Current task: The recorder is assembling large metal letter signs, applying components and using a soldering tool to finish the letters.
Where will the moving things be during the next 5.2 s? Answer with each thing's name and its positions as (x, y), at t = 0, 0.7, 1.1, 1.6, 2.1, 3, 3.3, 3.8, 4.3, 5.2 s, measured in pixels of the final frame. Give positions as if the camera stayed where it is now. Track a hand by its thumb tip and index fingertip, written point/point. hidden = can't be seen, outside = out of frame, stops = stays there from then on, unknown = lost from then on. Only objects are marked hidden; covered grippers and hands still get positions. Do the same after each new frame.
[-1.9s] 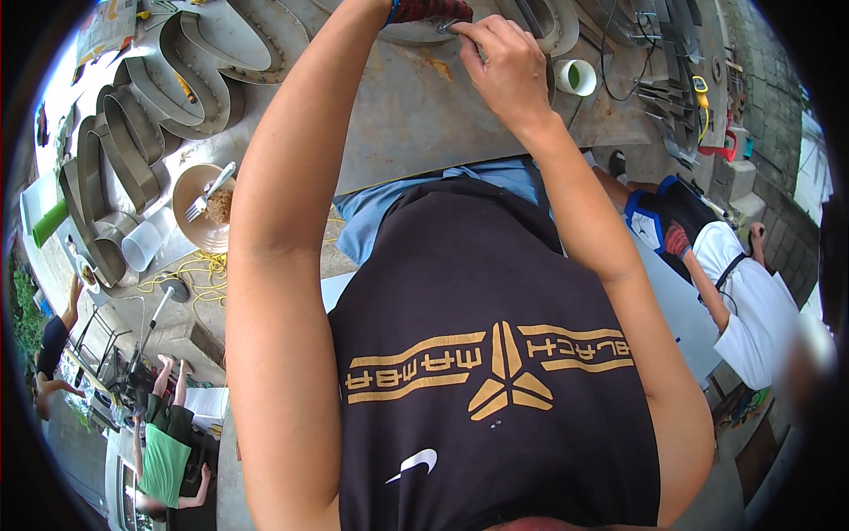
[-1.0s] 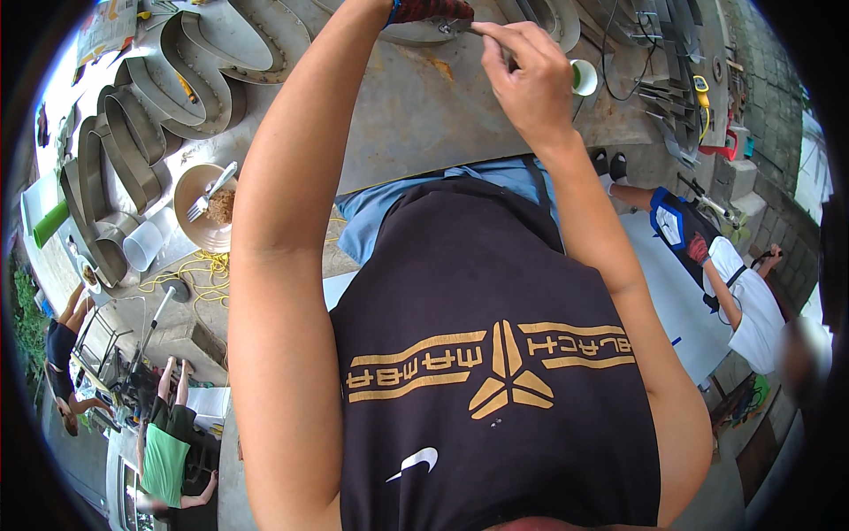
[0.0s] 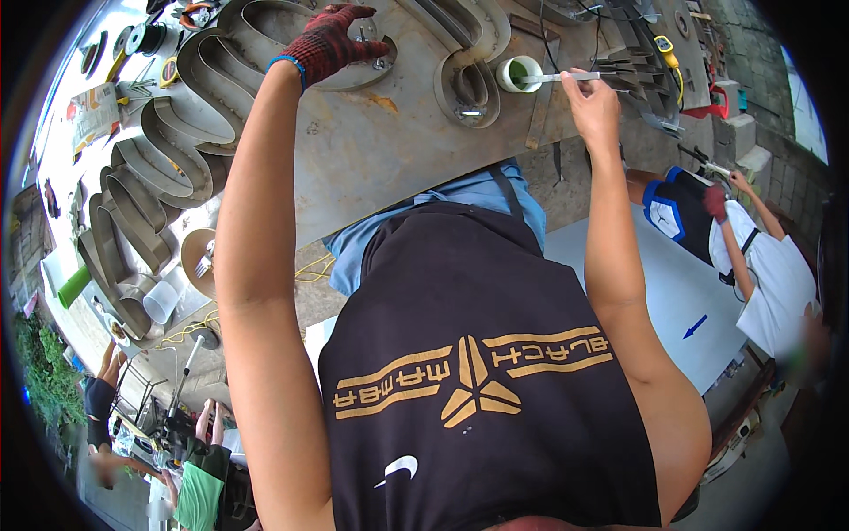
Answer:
left hand: (378, 53)/(370, 11) (383, 55)/(372, 11) (387, 46)/(357, 3) (377, 57)/(346, 39) (382, 55)/(346, 42) (359, 57)/(339, 48) (372, 49)/(347, 41) (375, 54)/(351, 43) (376, 57)/(347, 45) (362, 54)/(341, 43)
right hand: (565, 72)/(574, 74) (390, 62)/(387, 49) (388, 63)/(384, 53) (384, 61)/(382, 50) (400, 52)/(394, 39) (735, 98)/(745, 99) (739, 106)/(751, 106) (736, 102)/(745, 99) (733, 99)/(740, 90) (740, 99)/(752, 93)

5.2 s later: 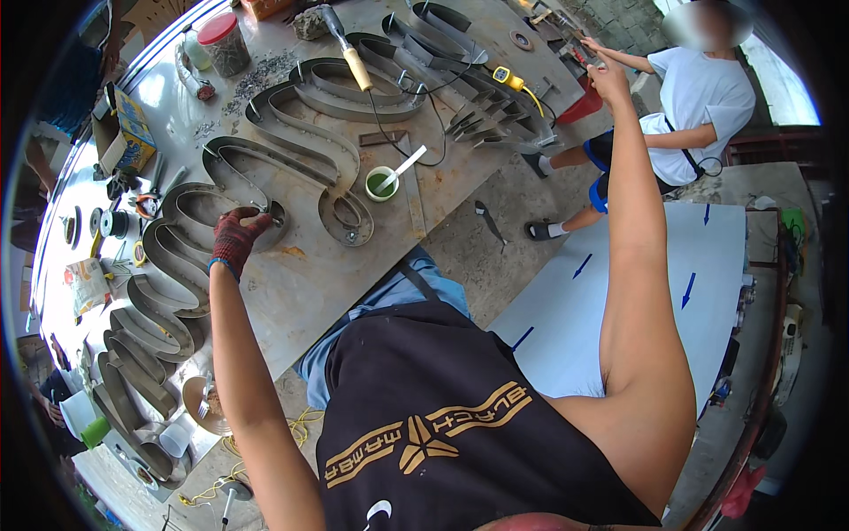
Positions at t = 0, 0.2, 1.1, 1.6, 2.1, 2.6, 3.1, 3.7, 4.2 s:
hatchet-head soldering iron with wire-bound handle: (578, 42) (578, 42) (578, 42) (578, 42) (604, 40) (592, 32) (520, 22) (320, 229) (312, 242)
left hand: (268, 218)/(253, 212) (267, 219)/(252, 213) (268, 221)/(254, 213) (268, 221)/(254, 212) (262, 230)/(249, 219) (263, 236)/(249, 223) (277, 220)/(256, 210) (278, 210)/(262, 205) (277, 211)/(262, 204)
right hand: (585, 66)/(594, 50) (584, 67)/(592, 53) (593, 72)/(600, 59) (602, 68)/(608, 59) (602, 56)/(612, 48) (594, 58)/(603, 45) (571, 76)/(575, 66) (394, 254)/(395, 231) (376, 263)/(368, 231)

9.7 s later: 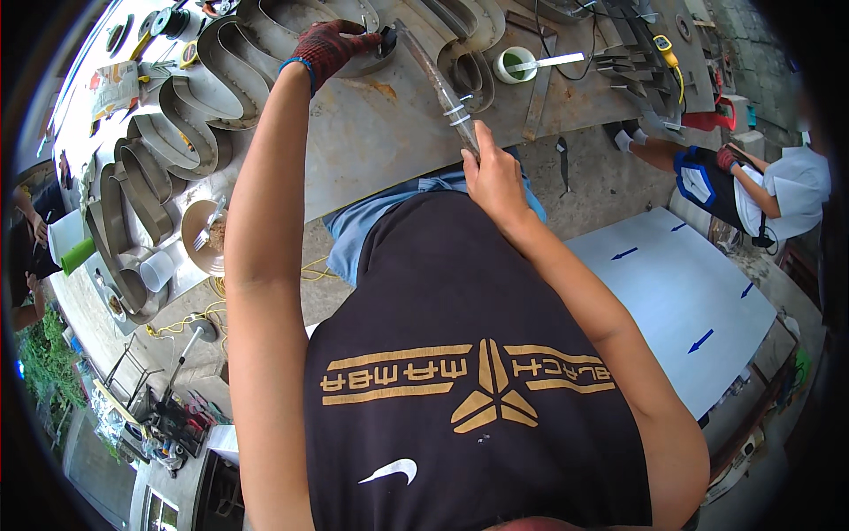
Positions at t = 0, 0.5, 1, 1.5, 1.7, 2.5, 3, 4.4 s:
hatchet-head soldering iron with wire-bound handle: (444, 92) (445, 91) (489, 76) (733, 87) (757, 114) (757, 117) (763, 115) (752, 121)
left hand: (378, 38)/(358, 33) (377, 39)/(359, 31) (376, 42)/(357, 34) (371, 43)/(351, 37) (365, 45)/(352, 37) (362, 48)/(349, 38) (361, 50)/(348, 38) (381, 43)/(365, 33)
right hand: (467, 154)/(479, 123) (468, 151)/(481, 120) (504, 149)/(518, 118) (703, 106)/(702, 105) (738, 122)/(739, 122) (742, 128)/(744, 128) (748, 124)/(750, 127) (747, 157)/(746, 159)

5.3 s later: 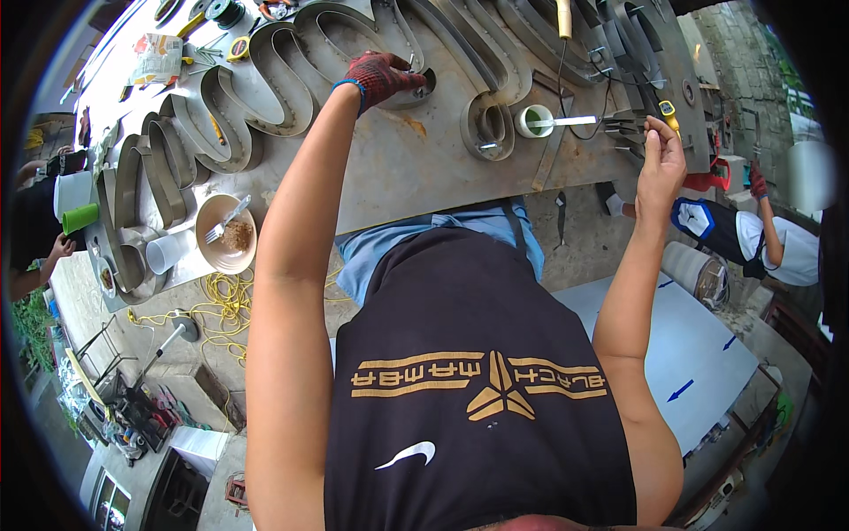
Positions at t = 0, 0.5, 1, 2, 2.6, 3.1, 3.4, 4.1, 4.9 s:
electric soldering iron with pale wooden handle: (564, 9) (564, 9) (564, 9) outside outside (730, 93) (667, 150) (481, 149) (456, 120)
left hand: (425, 83)/(404, 67) (422, 83)/(402, 66) (418, 75)/(402, 68) (314, 124)/(311, 118) (331, 98)/(322, 89) (420, 68)/(395, 47) (430, 70)/(402, 41) (437, 79)/(415, 45) (439, 77)/(413, 67)
right hand: (652, 131)/(650, 117) (645, 140)/(643, 126) (644, 121)/(641, 108) (553, 11)/(569, 17) (614, 15)/(628, 17) (748, 151)/(761, 134) (701, 226)/(715, 196) (556, 207)/(560, 171) (545, 167)/(542, 131)

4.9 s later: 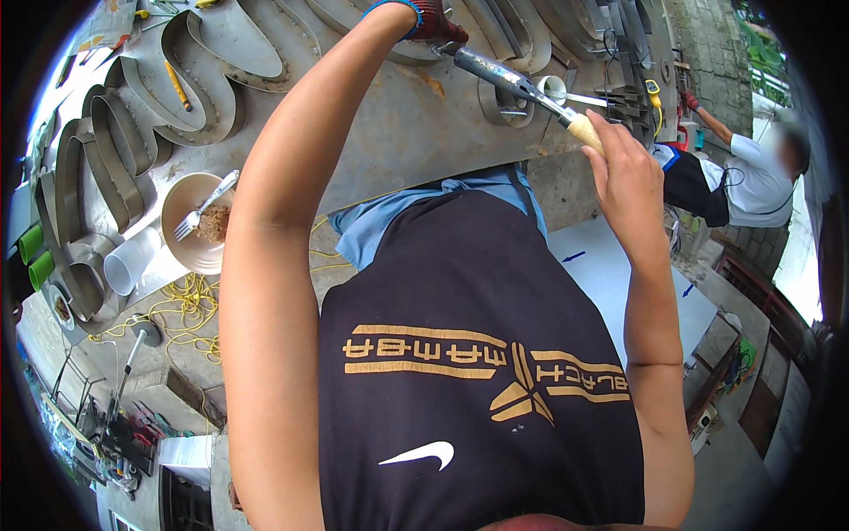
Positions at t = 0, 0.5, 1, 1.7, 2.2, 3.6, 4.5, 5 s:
electric soldering iron with pale wooden handle: (537, 96) (520, 80) (507, 70) (653, 104) outside outside hidden hidden
left hand: (463, 35)/(426, 21) (460, 39)/(431, 33) (445, 60)/(419, 43) (455, 50)/(428, 21) (453, 46)/(420, 8) (462, 45)/(414, 90) (444, 55)/(400, 86) (448, 55)/(407, 80)
right hand: (592, 147)/(594, 114) (579, 122)/(579, 88) (567, 95)/(561, 60) (708, 168)/(708, 134) (704, 34)/(699, 16) outside outside unknown

